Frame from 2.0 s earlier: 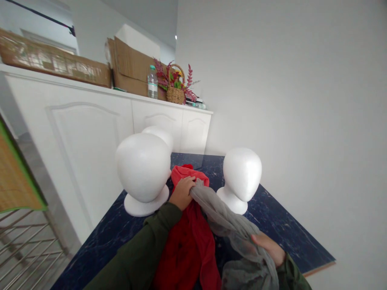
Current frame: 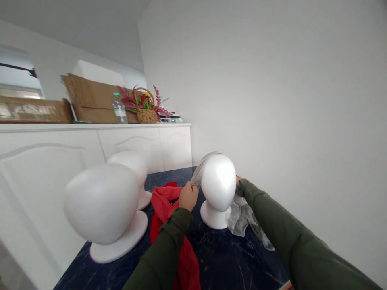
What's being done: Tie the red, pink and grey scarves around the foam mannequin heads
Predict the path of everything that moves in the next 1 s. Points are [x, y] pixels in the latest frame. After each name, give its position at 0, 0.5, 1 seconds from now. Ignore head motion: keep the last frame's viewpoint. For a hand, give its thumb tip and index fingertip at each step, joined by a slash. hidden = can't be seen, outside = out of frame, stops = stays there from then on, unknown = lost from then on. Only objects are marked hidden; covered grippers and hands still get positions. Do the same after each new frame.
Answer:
grey scarf: [239, 211] [238, 215] [237, 220]

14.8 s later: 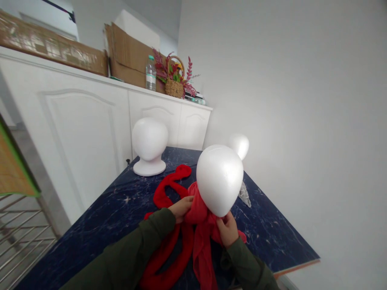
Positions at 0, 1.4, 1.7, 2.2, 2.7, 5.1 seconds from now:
pink scarf: [202, 217] [201, 211] [204, 209] [204, 208] [205, 201] [241, 181]
red scarf: [166, 197] [166, 197] [166, 197] [166, 197] [166, 197] [181, 219]
white foam mannequin head: [219, 181] [219, 181] [219, 181] [219, 181] [213, 167] [255, 166]
left hand: [203, 204]/[207, 202] [202, 207]/[207, 200] [205, 215]/[211, 206] [196, 203]/[194, 201] [194, 199]/[197, 197] [186, 198]/[187, 186]
right hand: [217, 214]/[216, 209] [194, 221]/[202, 212] [205, 219]/[204, 216] [220, 212]/[221, 215] [219, 207]/[219, 201] [201, 194]/[202, 191]

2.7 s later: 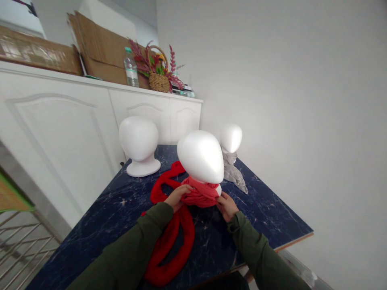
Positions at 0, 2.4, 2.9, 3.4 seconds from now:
pink scarf: [201, 194] [235, 171] stops
red scarf: [175, 228] [180, 213] [192, 208] [194, 215]
white foam mannequin head: [201, 160] [248, 155] stops
left hand: [190, 193]/[192, 191] [183, 193]/[182, 181] [172, 179]/[173, 176] [147, 169]/[128, 164]
right hand: [216, 198]/[216, 192] [198, 187]/[199, 185] [191, 185]/[191, 191] [214, 191]/[210, 201]

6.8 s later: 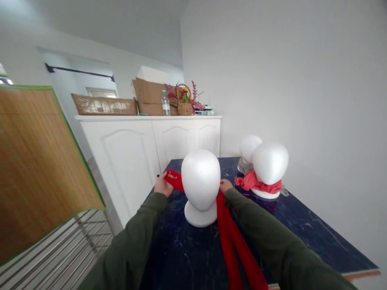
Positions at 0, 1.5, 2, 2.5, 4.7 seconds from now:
red scarf: [226, 217] [211, 231] [206, 229] [202, 222] [297, 236]
white foam mannequin head: [201, 184] [201, 184] [201, 184] [201, 184] [324, 201]
left hand: [169, 177]/[172, 179] [204, 228]/[209, 223] unknown
right hand: [215, 187]/[217, 188] [211, 216]/[208, 212] [208, 214]/[206, 210] [200, 232]/[211, 228] [324, 243]/[325, 246]

